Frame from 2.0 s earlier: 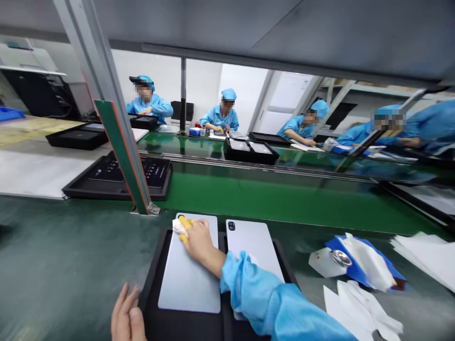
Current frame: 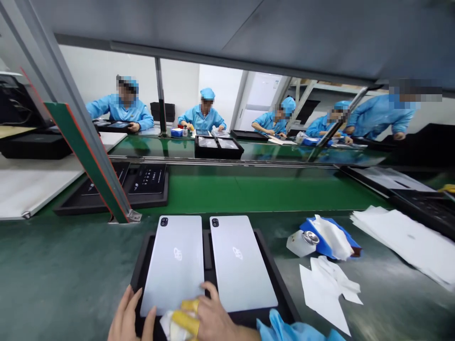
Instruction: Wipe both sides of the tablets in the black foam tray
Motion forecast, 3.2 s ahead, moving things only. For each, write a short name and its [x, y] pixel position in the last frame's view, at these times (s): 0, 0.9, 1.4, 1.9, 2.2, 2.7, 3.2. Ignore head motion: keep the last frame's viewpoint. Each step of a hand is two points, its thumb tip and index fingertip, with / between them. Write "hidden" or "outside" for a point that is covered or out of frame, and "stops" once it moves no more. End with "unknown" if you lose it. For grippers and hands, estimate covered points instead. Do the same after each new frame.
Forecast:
silver tablet with black screen: [176, 262] [176, 262] [176, 262] [178, 263] [179, 264] [199, 256] [181, 236]
silver tablet with black screen: [242, 260] [242, 260] [242, 260] [238, 258] [238, 258] [252, 240] [271, 255]
white wiping cloth: [174, 326] [269, 281] [313, 281] [347, 281] stops
right hand: [182, 321]/[172, 301] [266, 257]/[248, 262] unknown

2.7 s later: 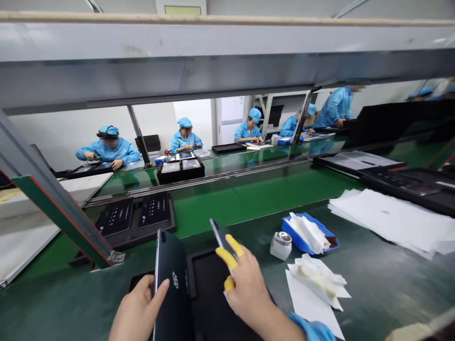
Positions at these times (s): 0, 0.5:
silver tablet with black screen: [173, 289] [154, 271]
silver tablet with black screen: [226, 258] [247, 269]
left hand: [165, 278]/[158, 291] [149, 281]/[151, 273]
right hand: [234, 280]/[217, 251] [254, 255]/[250, 247]

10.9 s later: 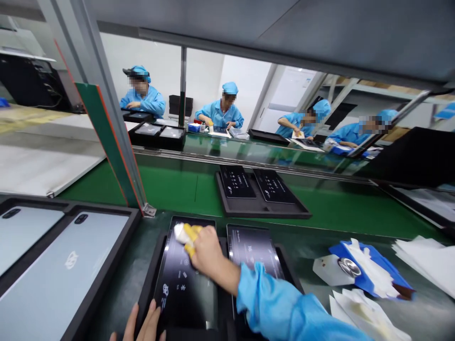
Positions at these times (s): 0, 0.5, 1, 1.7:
white wiping cloth: [183, 234] [184, 213] outside [186, 257]
right hand: [186, 247]/[188, 235] [185, 219]/[186, 208] outside [192, 271]/[186, 252]

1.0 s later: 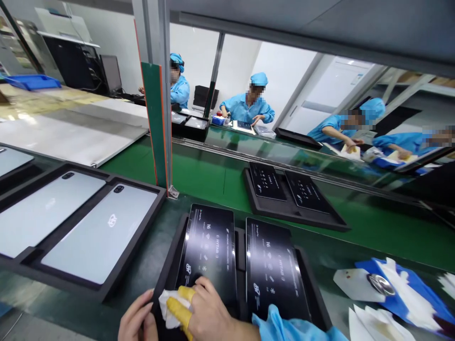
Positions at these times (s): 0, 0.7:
white wiping cloth: [173, 308] [207, 238]
right hand: [177, 319]/[169, 299] [212, 251]/[208, 234]

